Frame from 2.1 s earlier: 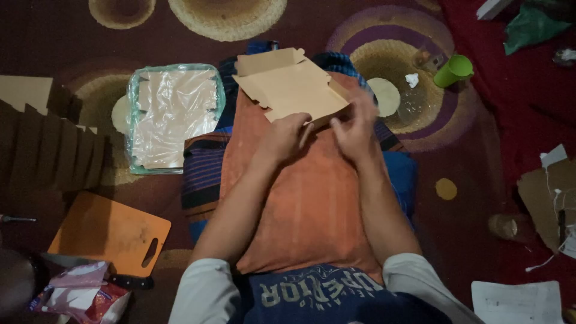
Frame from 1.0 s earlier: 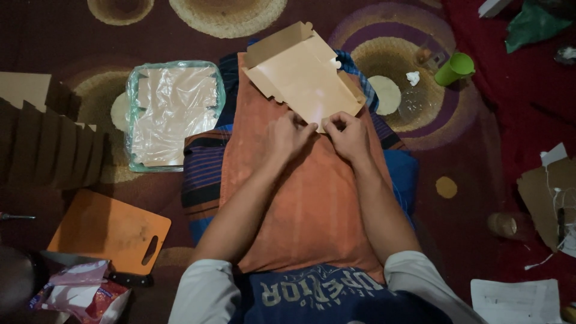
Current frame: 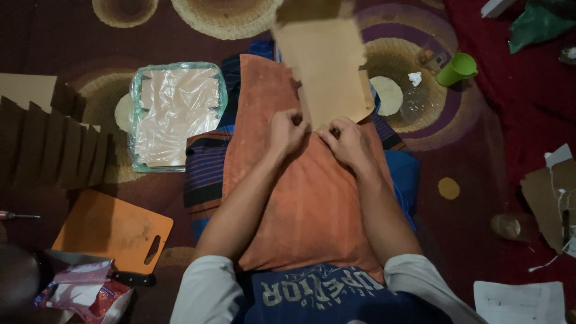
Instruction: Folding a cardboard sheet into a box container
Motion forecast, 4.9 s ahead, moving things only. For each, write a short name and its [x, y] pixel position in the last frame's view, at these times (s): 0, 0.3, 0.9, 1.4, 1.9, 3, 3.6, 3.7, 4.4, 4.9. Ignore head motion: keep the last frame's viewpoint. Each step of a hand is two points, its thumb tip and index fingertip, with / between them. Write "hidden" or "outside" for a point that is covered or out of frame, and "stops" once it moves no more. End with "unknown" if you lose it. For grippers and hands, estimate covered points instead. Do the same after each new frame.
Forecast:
brown cardboard box blank: [324, 61] [369, 58] [370, 74] [368, 78] [363, 71] [360, 74] [352, 66] [348, 65] [311, 71] [296, 82]
left hand: [306, 128]/[309, 126] [314, 121]/[317, 116] [316, 125]/[319, 119] [315, 128]/[318, 123] [315, 128]/[318, 123] [319, 129]/[322, 125] [324, 134]/[321, 130] [324, 134]/[320, 132] [316, 119]/[309, 127] [313, 114]/[303, 129]
right hand: [320, 134]/[330, 134] [322, 125]/[329, 129] [325, 129]/[325, 134] [323, 133]/[326, 126] [319, 132]/[323, 128] [323, 130]/[325, 126] [324, 130]/[325, 130] [323, 129]/[323, 131] stops

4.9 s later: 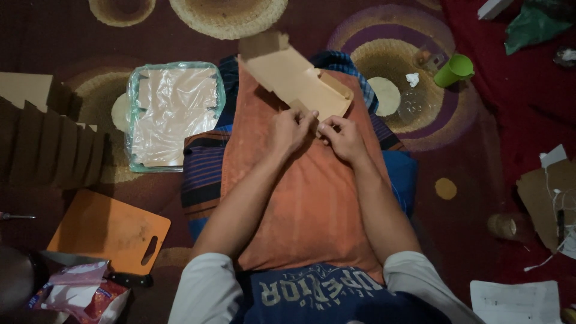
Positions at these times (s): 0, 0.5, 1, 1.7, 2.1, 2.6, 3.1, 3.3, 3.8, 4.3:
brown cardboard box blank: [295, 81] [290, 95] [290, 95] [308, 92] [305, 95] [307, 90] [312, 91] [318, 90] [313, 93] [304, 91]
left hand: [312, 113]/[302, 128] [313, 116]/[297, 118] [312, 118]/[297, 122] [307, 117]/[303, 117] [308, 124]/[304, 119] [303, 114]/[301, 114] [316, 126]/[313, 125] [317, 142]/[314, 119] [309, 135]/[307, 133] [317, 134]/[319, 118]
right hand: [318, 125]/[318, 129] [334, 129]/[335, 134] [316, 127]/[324, 120] [324, 123]/[326, 123] [324, 131]/[326, 129] [309, 134]/[316, 116] [319, 127]/[317, 119] [327, 117]/[328, 113] [336, 114]/[339, 115] [339, 115]/[355, 104]

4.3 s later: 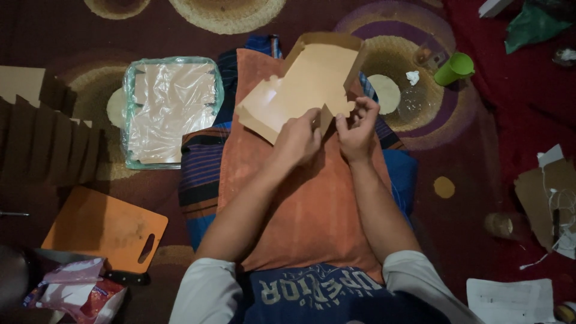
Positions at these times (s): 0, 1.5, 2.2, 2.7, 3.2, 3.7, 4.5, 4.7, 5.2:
brown cardboard box blank: [306, 88] [291, 95] [299, 101] [301, 103] [301, 95] [295, 93] [289, 92] [290, 94] [285, 97]
left hand: [318, 132]/[321, 116] [319, 123]/[324, 117] [314, 123]/[320, 120] [316, 126]/[321, 122] [316, 120]/[324, 119] [314, 115]/[321, 116] [316, 116]/[316, 105] [321, 118]/[323, 107] [322, 136]/[324, 131]
right hand: [341, 113]/[357, 102] [332, 115]/[328, 109] [334, 112]/[337, 100] [334, 111]/[344, 98] [342, 109]/[339, 100] [332, 117]/[329, 110] [325, 120]/[324, 113] [326, 121]/[329, 113] [322, 124]/[328, 120]

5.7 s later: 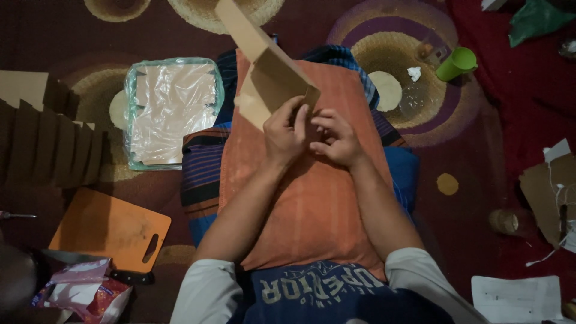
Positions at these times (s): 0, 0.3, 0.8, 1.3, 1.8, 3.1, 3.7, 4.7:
brown cardboard box blank: [270, 72] [276, 72] [277, 79] [273, 85] [273, 85] [269, 96] [272, 93] [272, 80]
left hand: [305, 105]/[304, 96] [303, 104]/[299, 93] [317, 107]/[309, 106] [330, 113]/[317, 142] [326, 120]/[309, 149] [325, 121]/[323, 115] [316, 124]/[319, 123] [318, 117]/[316, 116]
right hand: [307, 143]/[311, 119] [302, 143]/[305, 126] [323, 123]/[329, 124] [327, 119]/[332, 126] [326, 120]/[335, 127] [322, 125]/[330, 128] [325, 122]/[333, 128] [324, 119]/[329, 116]

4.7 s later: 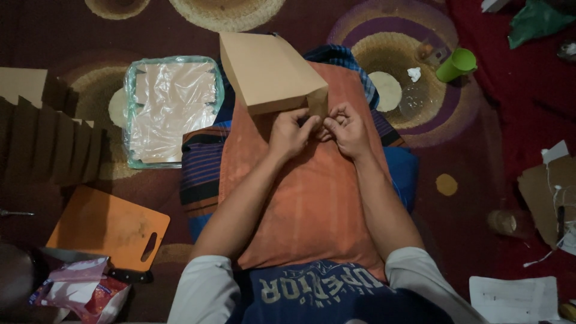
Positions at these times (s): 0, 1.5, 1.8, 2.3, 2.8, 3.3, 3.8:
brown cardboard box blank: [274, 79] [340, 74] [343, 78] [348, 79] [338, 85] [325, 81] [331, 79]
left hand: [319, 116]/[318, 116] [273, 87]/[256, 73] [278, 89]/[278, 73] [294, 99]/[302, 80] [292, 109]/[283, 74] [289, 117]/[293, 85] [316, 134]/[320, 126]
right hand: [325, 119]/[330, 115] [363, 96]/[359, 99] [363, 98]/[356, 102] [364, 95]/[362, 109] [367, 98]/[360, 95] [346, 111]/[360, 89] [324, 130]/[330, 123]

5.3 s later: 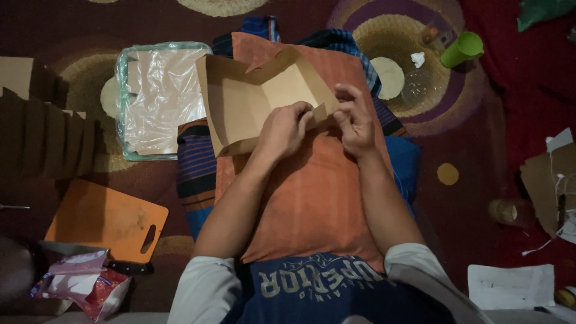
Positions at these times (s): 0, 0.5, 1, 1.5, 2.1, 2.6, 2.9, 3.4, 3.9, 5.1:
brown cardboard box blank: [265, 99] [265, 99] [264, 100] [265, 100] [268, 94] [259, 95] [278, 82] [283, 78] [283, 73] [288, 84]
left hand: [309, 114]/[313, 113] [314, 117]/[319, 119] [315, 116]/[317, 121] [315, 116]/[318, 120] [320, 125]/[322, 123] [318, 119]/[321, 107] [294, 95]/[297, 84] [302, 95]/[301, 87] [291, 90]/[288, 82] [309, 106]/[300, 93]
right hand: [337, 107]/[334, 115] [319, 119]/[323, 119] [319, 117]/[327, 117] [318, 115]/[328, 113] [321, 124]/[341, 117] [335, 107]/[342, 109] [311, 131]/[328, 102] [306, 122]/[321, 112] [317, 121]/[325, 130] [323, 114]/[330, 120]

